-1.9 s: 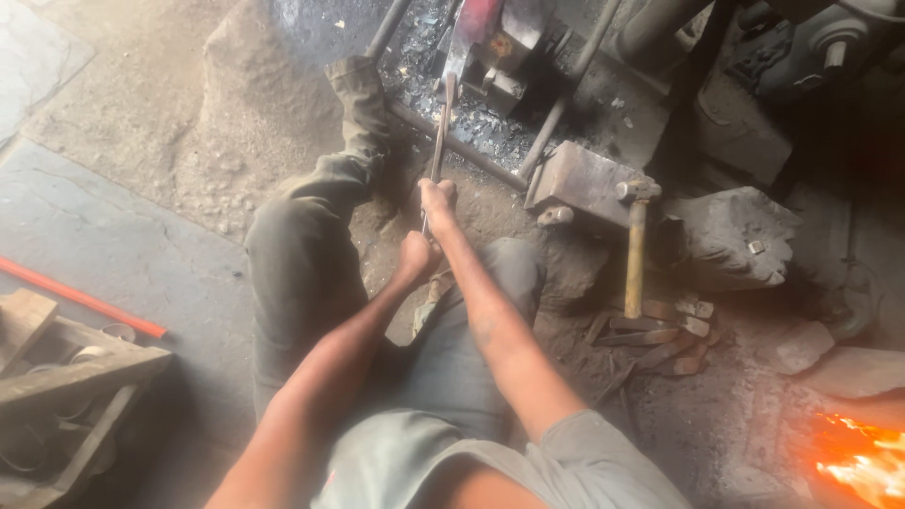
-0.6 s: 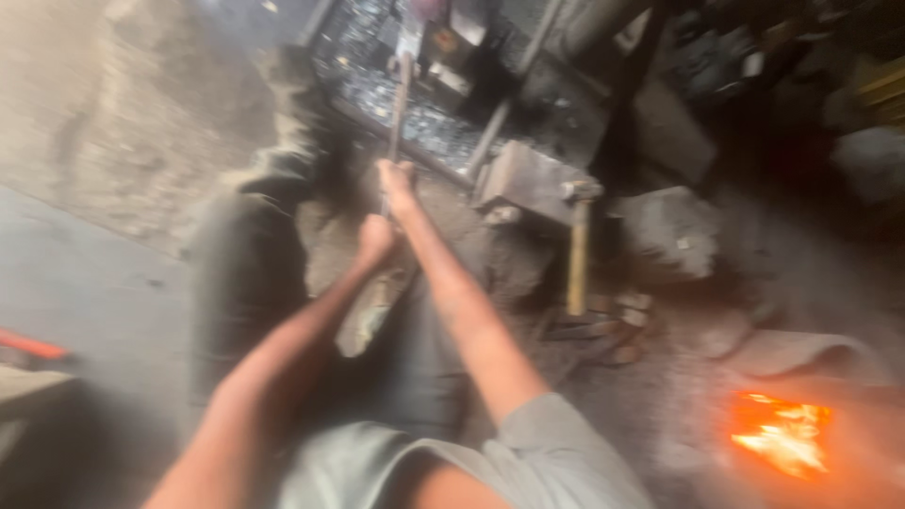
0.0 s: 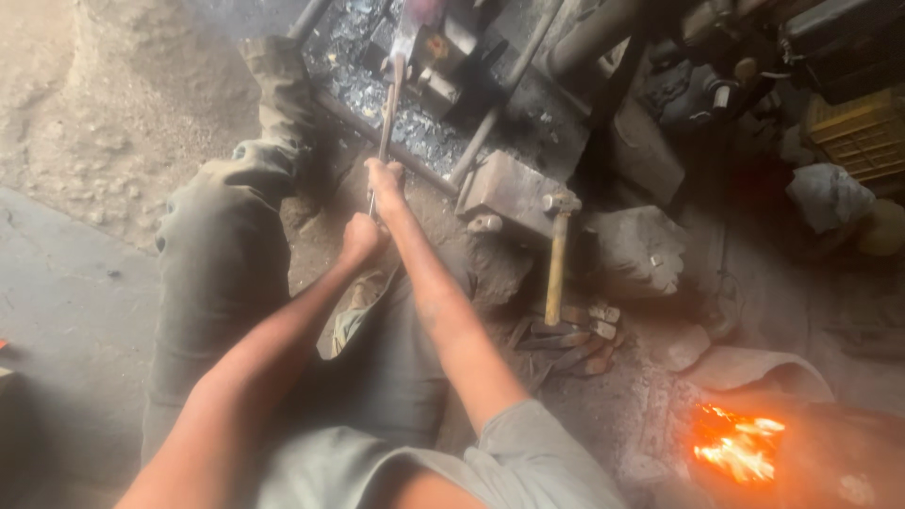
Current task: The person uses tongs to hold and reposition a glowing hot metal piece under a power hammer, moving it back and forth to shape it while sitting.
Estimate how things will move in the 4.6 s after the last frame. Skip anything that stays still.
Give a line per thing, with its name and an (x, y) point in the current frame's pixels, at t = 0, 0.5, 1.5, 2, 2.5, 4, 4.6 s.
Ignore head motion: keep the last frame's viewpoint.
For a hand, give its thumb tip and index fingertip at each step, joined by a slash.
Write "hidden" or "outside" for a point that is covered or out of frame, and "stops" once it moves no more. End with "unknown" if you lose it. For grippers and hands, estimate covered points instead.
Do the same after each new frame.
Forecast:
long metal tongs: (386, 133) (385, 132) (402, 119) (406, 112) (407, 116) (402, 114) (402, 131)
hot metal blade: (416, 14) (416, 13) outside outside outside outside outside
left hand: (384, 226)/(375, 231) (387, 220)/(375, 227) (401, 208)/(390, 212) (404, 201)/(394, 210) (405, 204)/(394, 210) (397, 208)/(385, 214) (392, 222)/(380, 227)
right hand: (370, 160)/(374, 174) (367, 154)/(373, 168) (384, 140)/(389, 153) (389, 136)/(395, 150) (391, 139)/(394, 152) (381, 141)/(384, 156) (383, 153)/(386, 164)

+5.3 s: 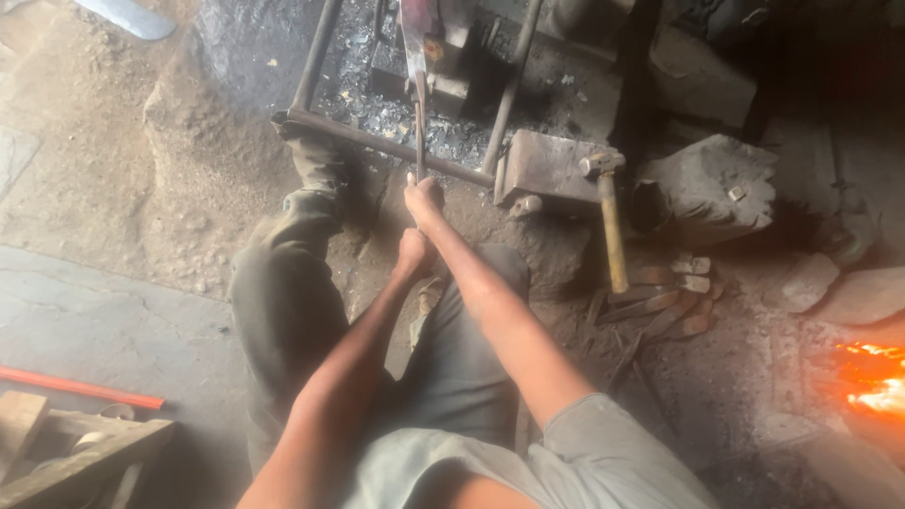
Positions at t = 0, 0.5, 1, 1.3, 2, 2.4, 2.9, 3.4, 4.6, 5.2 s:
long metal tongs: (420, 150) (420, 147) (415, 142) (401, 145) (421, 132) (428, 140) (414, 153) (417, 148) (401, 117) (408, 130)
hot metal blade: (416, 23) (413, 34) (410, 26) (438, 23) (436, 23) (433, 20) (410, 57) hidden (392, 20) (403, 31)
left hand: (432, 242)/(430, 249) (438, 228)/(439, 236) (425, 220)/(426, 244) (385, 208)/(373, 214) (425, 215)/(426, 229) (444, 218)/(444, 237) (426, 219)/(423, 230) (428, 215)/(426, 223) (421, 202)/(417, 211) (418, 212)/(415, 218)
right hand: (409, 172)/(417, 189) (406, 165)/(415, 183) (401, 160)/(410, 179) (389, 140)/(392, 158) (399, 152)/(408, 163) (424, 155)/(442, 145) outside outside (391, 136)/(397, 153) (400, 149)/(400, 161)

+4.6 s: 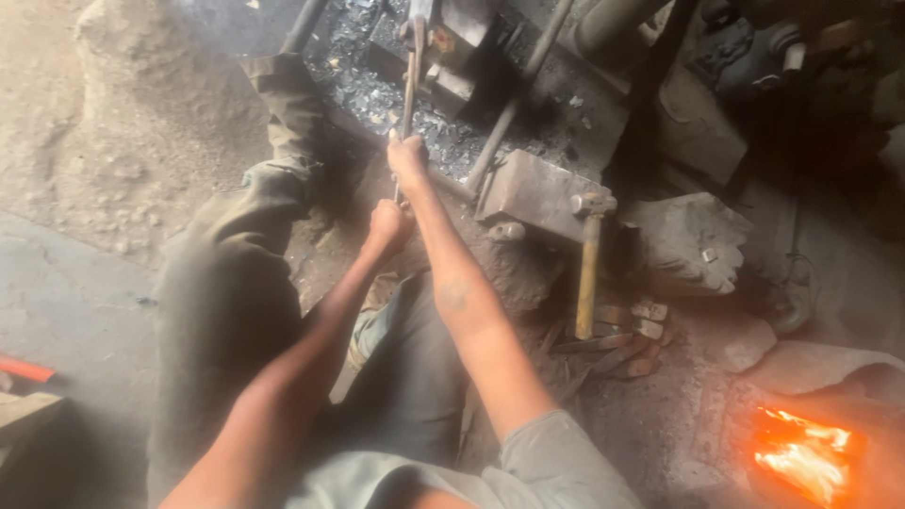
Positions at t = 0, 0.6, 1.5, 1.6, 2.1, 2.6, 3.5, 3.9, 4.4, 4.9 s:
long metal tongs: (407, 113) (410, 128) (414, 132) (403, 133) (401, 142) (406, 141) (400, 132) (401, 127) (399, 136) (399, 138)
hot metal blade: (421, 7) (430, 21) (432, 20) (418, 19) (420, 32) (429, 33) (417, 20) (420, 13) (417, 25) (426, 10)
left hand: (409, 209)/(402, 215) (403, 216)/(397, 222) (409, 229)/(404, 240) (407, 229)/(402, 238) (403, 236)/(399, 248) (400, 239)/(391, 245) (399, 228)/(391, 238) (402, 219)/(390, 224) (400, 226)/(393, 235) (397, 234)/(388, 243)
right hand: (391, 129)/(394, 149) (397, 145)/(395, 158) (399, 155)/(396, 167) (394, 156)/(392, 170) (391, 164)/(389, 179) (390, 166)/(387, 186) (387, 157)/(384, 175) (389, 151)/(385, 167) (388, 156)/(384, 168) (387, 163)/(384, 178)

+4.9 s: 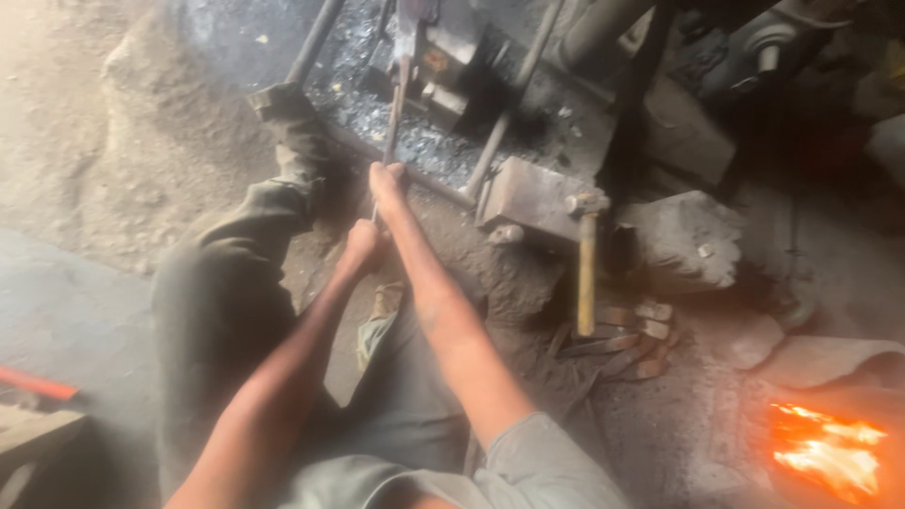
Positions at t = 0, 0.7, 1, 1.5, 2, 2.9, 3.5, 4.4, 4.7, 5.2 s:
long metal tongs: (390, 141) (385, 155) (386, 164) (386, 170) (380, 176) (396, 183) (393, 193) (397, 207) (398, 208) (465, 238)
hot metal blade: (412, 20) (409, 12) (410, 14) (412, 21) (404, 25) (431, 39) (426, 45) (427, 66) (425, 70) (538, 144)
left hand: (390, 233)/(381, 243) (387, 248)/(380, 260) (384, 252)/(380, 263) (381, 260)/(375, 266) (381, 269)/(374, 275) (385, 279)/(384, 287) (388, 288)/(388, 297) (386, 301)/(386, 304) (392, 298)/(391, 300) (435, 307)/(437, 313)
right hand: (379, 165)/(377, 180) (375, 179)/(372, 197) (374, 187)/(371, 201) (373, 194)/(370, 208) (370, 202)/(368, 219) (383, 207)/(378, 221) (381, 221)/(378, 235) (380, 234)/(377, 252) (382, 234)/(381, 253) (445, 245)/(448, 261)

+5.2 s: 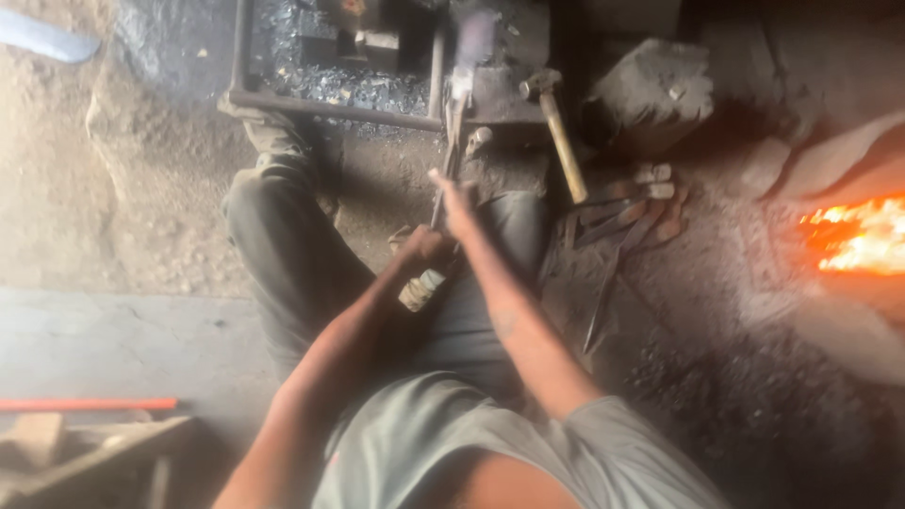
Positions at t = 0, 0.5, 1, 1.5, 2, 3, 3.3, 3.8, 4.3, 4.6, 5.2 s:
long metal tongs: (448, 163) (457, 186) (451, 193) (429, 136) (382, 65) (386, 59) (387, 61) (383, 61) (377, 53) (376, 51) (376, 43)
hot metal blade: (474, 42) (481, 73) (470, 80) (433, 0) outside outside hidden hidden hidden hidden hidden
left hand: (450, 236)/(454, 242) (450, 244)/(451, 256) (441, 255)/(441, 264) (425, 213)/(424, 229) (390, 126)/(388, 150) (385, 121)/(384, 146) (392, 127)/(393, 145) (388, 127)/(389, 146) (383, 110)/(385, 139) (382, 106)/(381, 134) (381, 100)/(381, 134)
right hand: (433, 177)/(443, 190) (440, 194)/(438, 201) (438, 204)/(435, 210) (412, 150)/(418, 169) (373, 74)/(374, 84) (369, 80)/(385, 86) (373, 84)/(388, 88) (367, 82)/(385, 86) (368, 77)/(375, 87) (365, 72)/(372, 79) (363, 65)/(374, 75)

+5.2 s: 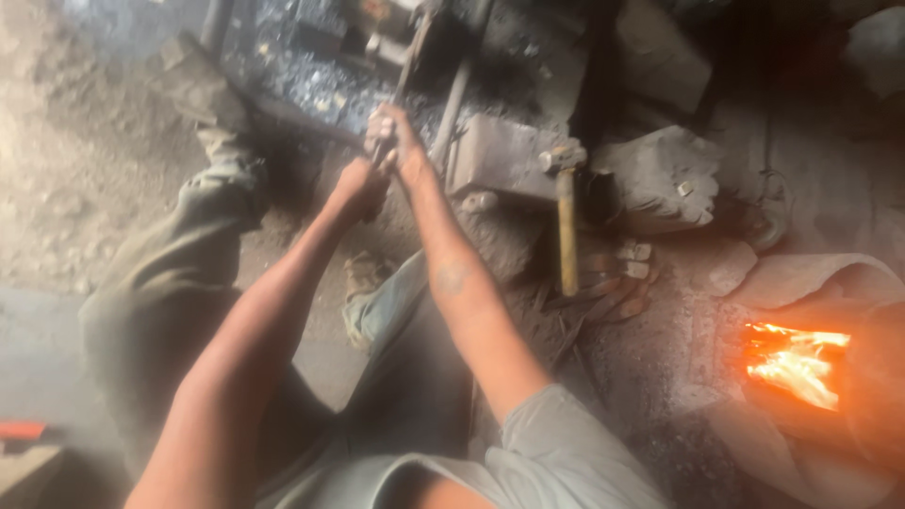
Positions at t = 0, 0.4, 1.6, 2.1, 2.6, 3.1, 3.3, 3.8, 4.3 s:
long metal tongs: (402, 88) (399, 91) (400, 112) (402, 122) (405, 134) (417, 147) (408, 149) stops
hot metal blade: hidden outside outside (425, 6) (437, 11) (447, 14) (429, 14) stops
left hand: (392, 157)/(380, 192) (394, 159)/(382, 198) (398, 177)/(391, 210) (400, 192)/(399, 225) (404, 209)/(398, 245) (408, 213)/(403, 245) (413, 215)/(405, 248) (408, 218)/(408, 246) (407, 223)/(403, 264)
right hand: (378, 102)/(388, 117) (375, 111)/(381, 119) (377, 131)/(381, 138) (381, 143)/(385, 153) (384, 160)/(390, 169) (391, 170)/(395, 176) (387, 171)/(392, 179) (385, 173)/(391, 179) (384, 181)/(391, 187)

